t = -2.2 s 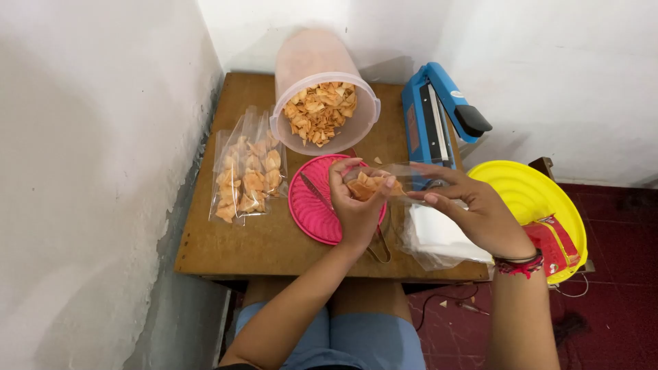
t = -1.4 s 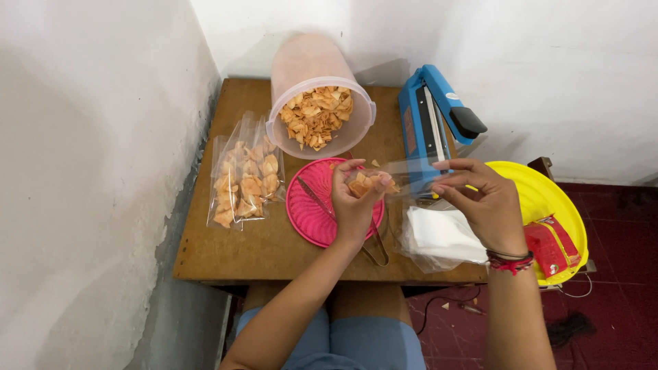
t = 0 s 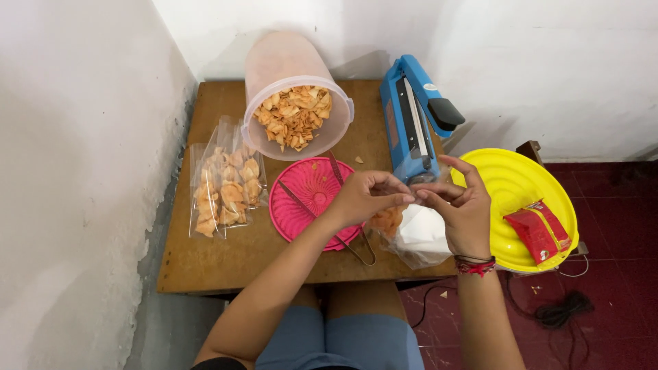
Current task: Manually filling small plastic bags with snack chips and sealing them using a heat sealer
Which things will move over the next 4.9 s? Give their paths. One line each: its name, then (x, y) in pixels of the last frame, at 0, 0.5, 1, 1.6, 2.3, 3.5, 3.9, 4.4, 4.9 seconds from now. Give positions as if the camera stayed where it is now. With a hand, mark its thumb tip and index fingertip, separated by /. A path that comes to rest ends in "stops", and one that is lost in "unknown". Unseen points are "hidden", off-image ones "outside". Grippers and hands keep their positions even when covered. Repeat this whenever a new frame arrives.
small clear bag of chips: (391, 213) (390, 218) (390, 210) (381, 177) (417, 137) (393, 111) stops
left hand: (411, 203)/(410, 193) (395, 185)/(401, 191) (398, 182)/(402, 181) (383, 161)/(385, 171) (410, 137)/(390, 127) (399, 109)/(382, 106) (398, 109)/(382, 106) (396, 112)/(382, 108) (397, 115)/(380, 112)
right hand: (419, 193)/(442, 156) (419, 195)/(432, 175) (420, 188)/(434, 170) (421, 169)/(439, 157) (457, 133)/(466, 120) (448, 116)/(450, 105) (444, 114)/(446, 105) (437, 111)/(440, 96) (442, 118)/(444, 113)

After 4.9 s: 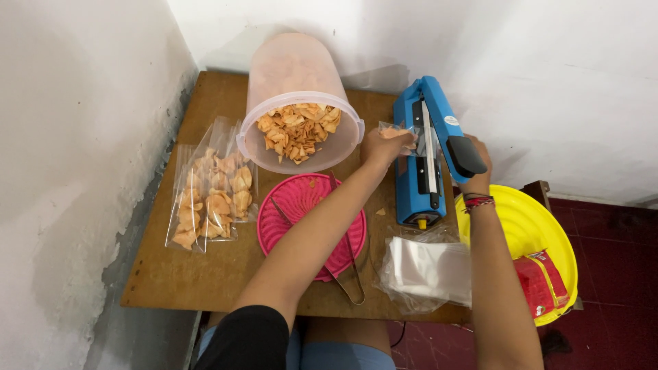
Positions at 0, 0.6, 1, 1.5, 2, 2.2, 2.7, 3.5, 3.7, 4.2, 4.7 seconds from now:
blue heat sealer: (427, 151) (433, 154) (441, 154) (446, 153) (443, 154) (444, 154) (444, 154) (441, 155) stops
right hand: (455, 151)/(457, 145) (479, 180)/(471, 151) (457, 198)/(461, 174) (454, 198)/(460, 176) (451, 201)/(456, 179) (451, 200)/(456, 180) (451, 201)/(456, 180) (449, 194)/(449, 183) stops

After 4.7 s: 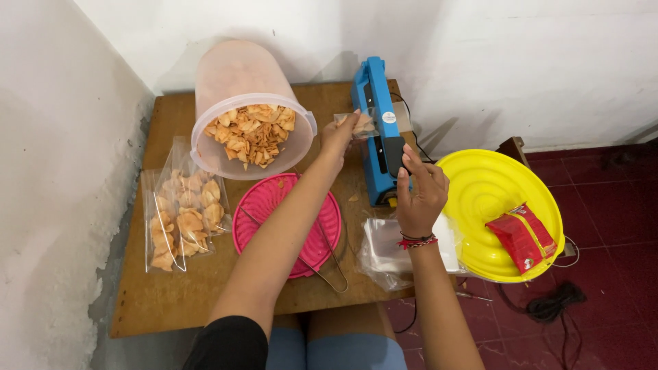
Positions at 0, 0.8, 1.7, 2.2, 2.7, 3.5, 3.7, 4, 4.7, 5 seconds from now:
small clear bag of chips: (356, 123) (354, 123) (360, 120) (356, 120) (352, 182) (292, 253) (290, 257) (293, 260) (298, 273) (303, 280)
left hand: (363, 113)/(355, 124) (371, 114)/(358, 122) (365, 114)/(356, 115) (361, 114)/(352, 116) (345, 175)/(340, 172) (294, 236)/(290, 210) (294, 235)/(293, 226) (285, 236)/(286, 228) (288, 247)/(296, 237) (280, 250)/(294, 230)
right hand: (404, 168)/(402, 157) (402, 164)/(402, 154) (420, 128)/(415, 124) (410, 130)/(406, 131) (403, 183)/(400, 187) (310, 225)/(312, 224) (306, 235)/(306, 231) (319, 231)/(318, 226) (323, 236)/(322, 229) (327, 244)/(325, 231)

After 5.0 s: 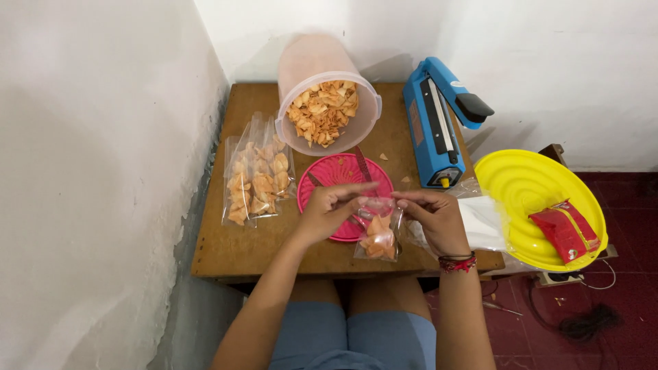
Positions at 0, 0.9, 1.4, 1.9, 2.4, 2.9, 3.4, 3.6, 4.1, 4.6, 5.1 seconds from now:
small clear bag of chips: (378, 229) (381, 212) (377, 216) (378, 223) (379, 220) (377, 223) (377, 220) (380, 219) (386, 220) (380, 205) (423, 184)
left hand: (365, 197)/(377, 182) (377, 205)/(381, 198) (376, 210)/(379, 206) (374, 214)/(378, 211) (382, 210)/(379, 205) (378, 200)/(370, 197) (374, 203)/(375, 194) (376, 208)/(380, 201) (382, 206)/(382, 200) (371, 189)/(373, 183) (315, 186)/(320, 166)
right hand: (398, 202)/(397, 192) (389, 206)/(392, 195) (382, 208)/(382, 204) (395, 214)/(397, 213) (402, 210)/(405, 211) (402, 205)/(402, 207) (399, 206)/(399, 207) (399, 207)/(399, 208) (404, 204)/(398, 203) (379, 226)/(381, 204) (421, 204)/(427, 186)

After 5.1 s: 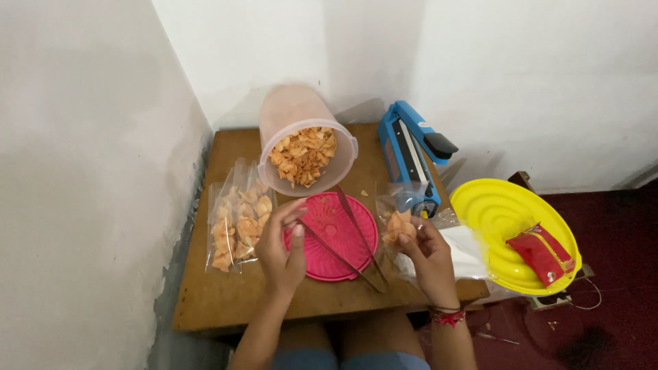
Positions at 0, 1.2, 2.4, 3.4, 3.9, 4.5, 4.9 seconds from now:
small clear bag of chips: (401, 217) (385, 145) (356, 132) (361, 145) stops
small clear bag of chips: (223, 235) (223, 235) (223, 235) (213, 238) (322, 243) (350, 251) (347, 251)
left hand: (297, 225)/(301, 205) (301, 246)/(296, 238) (287, 238)/(286, 235) (223, 240)/(207, 243) (336, 259)/(327, 233) (350, 245)/(350, 226) (340, 236)/(347, 234)
right hand: (401, 235)/(406, 218) (393, 158)/(395, 146) (355, 159)/(352, 153) (369, 231)/(373, 226) (335, 241)/(330, 225) (361, 227)/(354, 216) (362, 226)/(354, 226)

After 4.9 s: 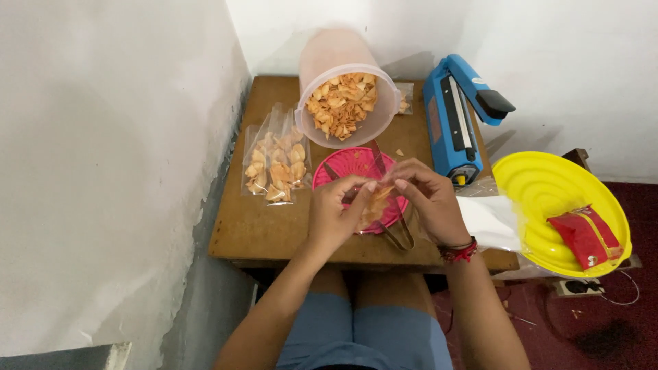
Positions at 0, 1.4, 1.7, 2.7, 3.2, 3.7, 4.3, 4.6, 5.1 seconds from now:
small clear bag of chips: (377, 201) (388, 189) (384, 189) (384, 204) (388, 208) (389, 210) (405, 206) (408, 199) (438, 174)
left hand: (372, 186)/(379, 184) (397, 213)/(387, 168) (389, 199)/(386, 176) (389, 185)/(392, 183) (400, 192)/(398, 187) (396, 187)/(398, 183) (415, 214)/(413, 205) (419, 202)/(416, 199) (450, 171)/(444, 175)
right hand: (396, 178)/(387, 178) (417, 172)/(412, 169) (397, 188)/(397, 167) (399, 184)/(403, 174) (405, 183)/(405, 172) (419, 183)/(420, 177) (442, 181)/(442, 180) (446, 180)/(447, 180) (488, 161)/(482, 162)

